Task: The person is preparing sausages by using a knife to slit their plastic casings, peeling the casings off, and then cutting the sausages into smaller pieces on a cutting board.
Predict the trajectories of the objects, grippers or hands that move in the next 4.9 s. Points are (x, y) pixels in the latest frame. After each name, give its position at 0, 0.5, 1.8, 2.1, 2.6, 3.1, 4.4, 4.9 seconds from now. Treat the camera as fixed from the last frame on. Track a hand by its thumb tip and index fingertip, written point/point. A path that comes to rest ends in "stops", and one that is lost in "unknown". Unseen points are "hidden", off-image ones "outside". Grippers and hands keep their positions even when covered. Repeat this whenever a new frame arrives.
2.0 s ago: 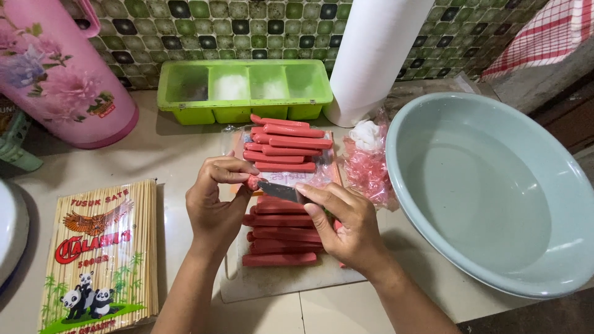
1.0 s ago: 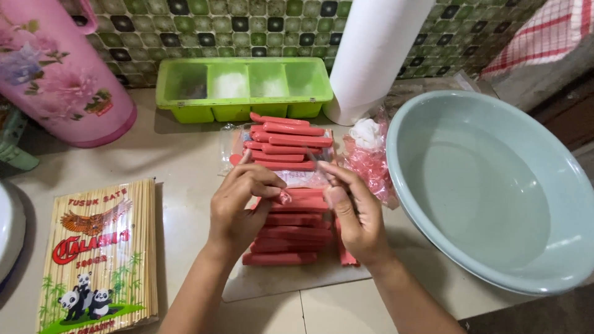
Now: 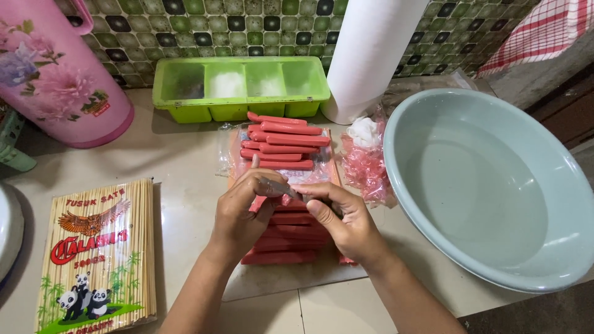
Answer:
small knife with green handle: (303, 198) (306, 191) (311, 194) (335, 172) (319, 197) (306, 197) (347, 169) (379, 165)
red sausage: (278, 199) (274, 191) (233, 179) (275, 196) (283, 192) (282, 193) (241, 165) (231, 161)
left hand: (282, 192)/(279, 199) (285, 193)/(279, 178) (256, 176)/(273, 174) (291, 194)/(291, 182) (279, 189)/(286, 176) (281, 188)/(286, 178) (217, 165)/(216, 153) (208, 162)/(204, 151)
right hand: (311, 198)/(295, 185) (313, 195)/(299, 184) (314, 193)/(314, 167) (344, 180)/(339, 161) (323, 197)/(306, 175) (312, 199)/(297, 179) (353, 169)/(341, 151) (387, 154)/(380, 136)

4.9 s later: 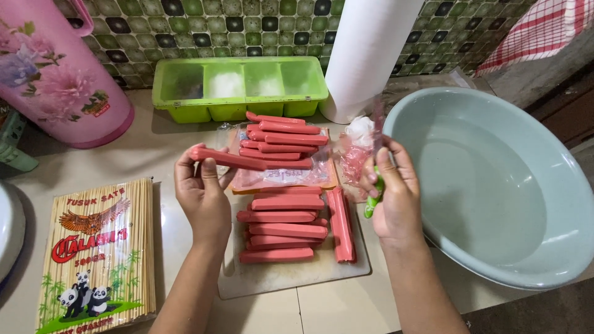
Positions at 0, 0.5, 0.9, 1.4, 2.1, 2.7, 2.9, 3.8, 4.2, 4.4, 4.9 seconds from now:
small knife with green handle: (376, 162) (378, 163) (381, 159) (330, 177) (298, 195) (299, 188) (304, 189) (307, 192) (305, 193) (336, 178) (303, 193)
red sausage: (229, 160) (228, 159) (236, 162) (254, 171) (280, 185) (279, 190) (280, 190) (256, 174) (248, 178) (278, 191) (279, 185)
left hand: (207, 161)/(203, 150) (207, 159)/(203, 150) (214, 161)/(210, 146) (250, 169)/(250, 147) (278, 186)/(286, 172) (288, 193)/(288, 173) (289, 190)/(291, 175) (267, 177)/(267, 161) (266, 177)/(273, 168) (292, 191)/(297, 175) (283, 189)/(277, 164)
right hand: (384, 151)/(377, 134) (383, 157)/(378, 141) (387, 157)/(388, 137) (328, 187)/(315, 161) (297, 205)/(287, 174) (312, 195)/(298, 175) (313, 195)/(300, 173) (312, 200)/(306, 187) (306, 200)/(301, 186) (344, 181)/(335, 164) (312, 195)/(298, 167)

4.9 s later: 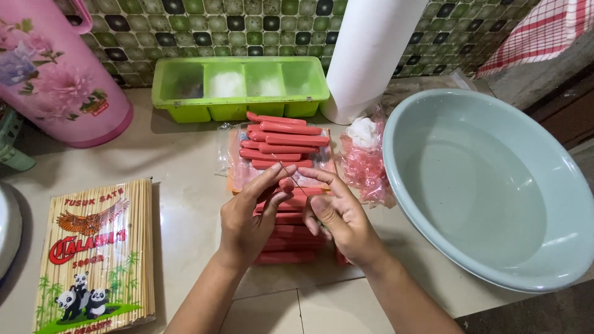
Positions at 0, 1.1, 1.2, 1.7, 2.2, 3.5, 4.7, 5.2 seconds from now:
small knife with green handle: (305, 195) (314, 183) (314, 183) (355, 169) (377, 163) (398, 167) (300, 207) (302, 190)
red sausage: (281, 186) (269, 178) (263, 175) (244, 168) (243, 167) (254, 174) (287, 189) (287, 190)
left hand: (285, 191)/(280, 165) (264, 179)/(238, 174) (249, 172)/(220, 166) (215, 157)/(182, 153) (217, 157)/(184, 152) (234, 160)/(209, 152) (275, 195)/(292, 169) (283, 191)/(294, 171)
right hand: (316, 197)/(300, 168) (318, 184)/(306, 166) (320, 183)/(307, 167) (363, 161)/(352, 145) (383, 154)/(381, 133) (414, 157)/(414, 134) (304, 220)/(301, 175) (313, 203)/(297, 175)

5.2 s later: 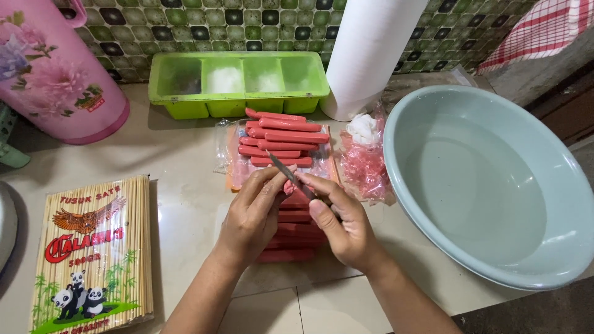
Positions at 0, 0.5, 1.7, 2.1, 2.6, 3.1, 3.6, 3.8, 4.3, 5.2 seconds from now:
small knife with green handle: (302, 187) (333, 175) (382, 164) (351, 160) (350, 172) (354, 163) (349, 165) (351, 170) (350, 152) (325, 199)
red sausage: (286, 187) (260, 168) (266, 170) (334, 224) (336, 227) (336, 241) stops
red sausage: hidden hidden hidden hidden hidden hidden hidden (277, 127) (277, 138) (275, 183)
left hand: (282, 189)/(294, 169) (248, 171)/(249, 151) (261, 172)/(251, 160) (339, 243)/(345, 243) (341, 252)/(347, 242) (311, 212)/(318, 188) (280, 143)/(280, 127) (276, 139)/(277, 134) (289, 145)/(283, 130) (288, 188)/(289, 166)
right hand: (313, 201)/(297, 173) (340, 176)/(325, 151) (389, 153)/(389, 131) (352, 171)/(368, 133) (351, 163)/(359, 146) (360, 154)/(365, 143) (356, 157)/(371, 147) (358, 156)/(374, 142) (359, 155)/(368, 134) (335, 212)/(323, 187)

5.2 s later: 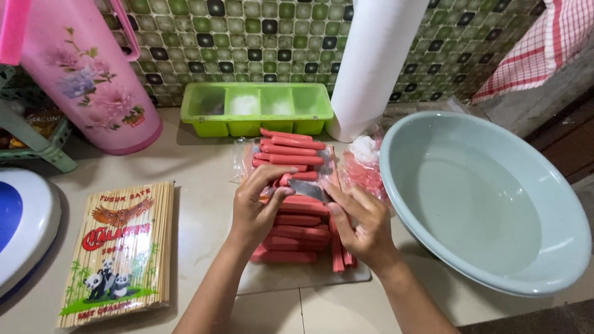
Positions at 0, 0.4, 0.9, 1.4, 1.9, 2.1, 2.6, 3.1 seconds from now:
small knife with green handle: (325, 196) (330, 201) (334, 197) (337, 201) (347, 205) (335, 192) (320, 204) (320, 203)
red sausage: (283, 181) (280, 186) (269, 179) (290, 190) (313, 199) (280, 187) stops
left hand: (294, 186)/(296, 168) (287, 189)/(287, 175) (278, 186)/(277, 171) (271, 180)/(270, 173) (316, 206)/(313, 184) (292, 194)/(288, 175) (270, 184)/(292, 178) (278, 187)/(292, 180)
right hand: (333, 206)/(323, 185) (331, 207)/(324, 187) (335, 205)/(331, 184) (320, 214)/(320, 202) (325, 214)/(332, 185) (338, 201)/(337, 177) (327, 211)/(319, 192) (325, 210)/(318, 188)

